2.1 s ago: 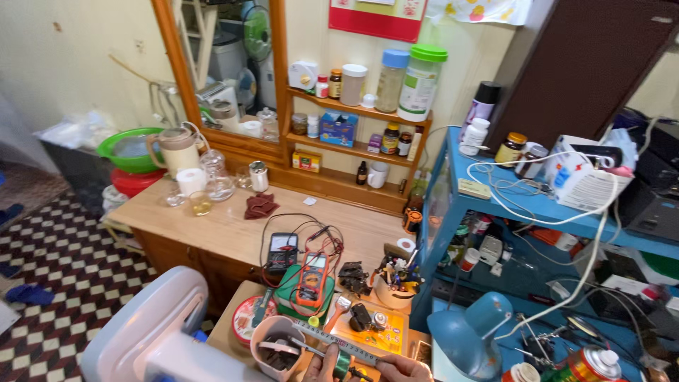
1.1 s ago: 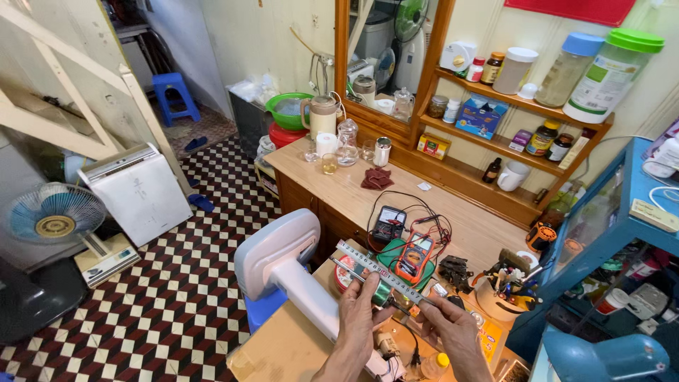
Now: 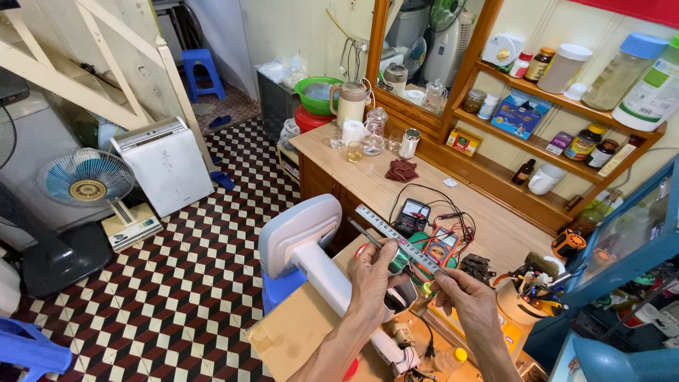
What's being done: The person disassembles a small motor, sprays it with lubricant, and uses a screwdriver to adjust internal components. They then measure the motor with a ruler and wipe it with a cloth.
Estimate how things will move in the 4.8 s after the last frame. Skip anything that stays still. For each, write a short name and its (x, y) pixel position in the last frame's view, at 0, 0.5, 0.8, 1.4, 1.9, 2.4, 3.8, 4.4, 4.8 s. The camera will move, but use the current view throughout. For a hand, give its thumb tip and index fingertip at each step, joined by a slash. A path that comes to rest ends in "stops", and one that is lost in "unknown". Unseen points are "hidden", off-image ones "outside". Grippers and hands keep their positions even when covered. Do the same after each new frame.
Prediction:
metal ruler strip: (400, 240) (409, 223) (410, 222) (396, 214) (395, 211) (394, 211) (395, 215) (396, 219) (397, 222)
green motor rotor with steel shaft: (398, 260) (408, 245) (409, 243) (394, 232) (394, 231) (395, 231) (395, 236) (396, 240) (397, 242)
left hand: (392, 243)/(397, 245) (404, 227)/(409, 229) (403, 225)/(410, 226) (389, 216)/(393, 216) (389, 214)/(394, 215) (389, 214)/(393, 215) (391, 219)/(396, 221) (392, 222)/(396, 225) (392, 225)/(396, 228)
right hand: (444, 276)/(433, 275) (454, 264)/(443, 264) (454, 262)/(443, 261) (441, 255)/(439, 244) (435, 252)/(430, 248) (434, 250)/(430, 248) (434, 255)/(430, 253) (436, 260)/(432, 257) (435, 262)/(430, 259)

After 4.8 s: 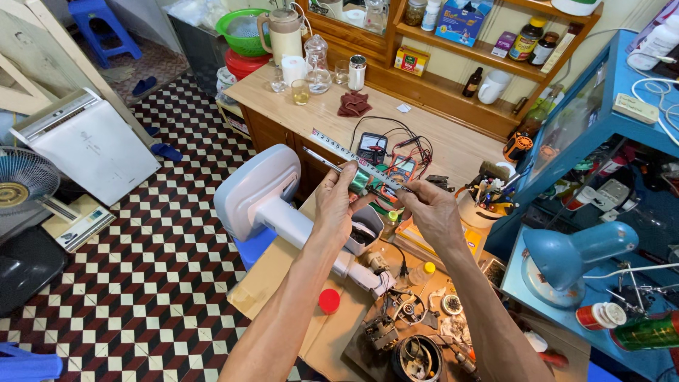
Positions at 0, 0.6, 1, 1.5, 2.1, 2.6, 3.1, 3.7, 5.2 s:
metal ruler strip: (358, 160) (344, 163) (335, 174) (377, 264) (446, 324) (435, 338) stops
green motor rotor with steel shaft: (360, 181) (345, 183) (334, 193) (370, 281) (391, 322) (423, 356) (429, 361) (438, 370) (438, 370)
left hand: (352, 165)/(357, 167) (338, 168)/(344, 171) (327, 177)/(334, 179) (366, 264)/(370, 268) (391, 308)/(391, 310) (437, 368)/(420, 355) (422, 368)/(406, 354) (363, 327)/(396, 336) (248, 265)/(294, 258)
right hand: (401, 193)/(397, 192) (387, 194)/(383, 192) (376, 202)/(373, 203) (412, 293)/(408, 294) (465, 360)/(460, 363) (459, 375)/(455, 377) (463, 378)/(458, 378) (481, 361)/(465, 359) (346, 250)/(320, 254)

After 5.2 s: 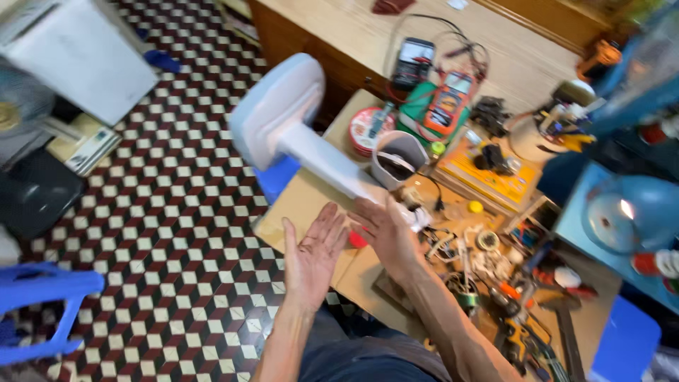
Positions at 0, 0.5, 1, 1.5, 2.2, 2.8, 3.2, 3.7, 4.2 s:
white tissue cloth: (567, 277) (567, 277) (567, 277) (555, 278) (533, 279) (453, 223) (423, 205) (389, 177) (383, 180)
left hand: (284, 220)/(333, 207) (404, 214)/(424, 219) (413, 221)/(431, 229) (436, 237)/(450, 249) (532, 283)/(530, 261) (432, 190)/(436, 188) (423, 182)/(430, 180) (376, 163)/(380, 158) (355, 134)/(354, 133)
right hand: (394, 199)/(359, 199) (519, 277)/(517, 269) (516, 263)/(521, 273) (566, 280)/(568, 279) (556, 295)/(559, 288) (501, 257)/(500, 251) (436, 221)/(448, 197) (411, 192)/(406, 190) (420, 199)/(410, 205)

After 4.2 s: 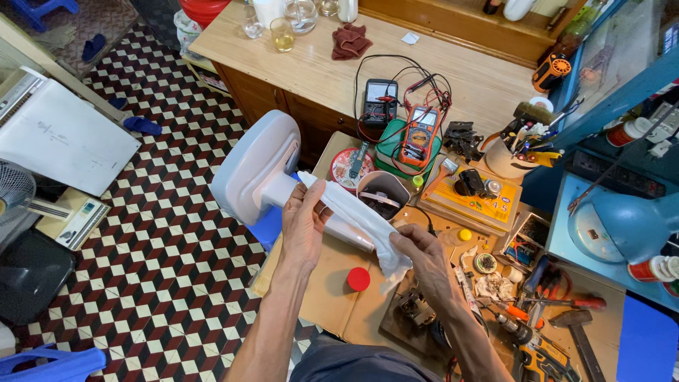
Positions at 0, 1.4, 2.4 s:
white tissue cloth: (359, 220) (409, 222) (362, 217)
left hand: (321, 182)/(322, 180) (403, 213)/(412, 223) (334, 189)/(395, 180)
right hand: (396, 236)/(389, 242) (420, 226)/(402, 219) (383, 234)/(386, 201)

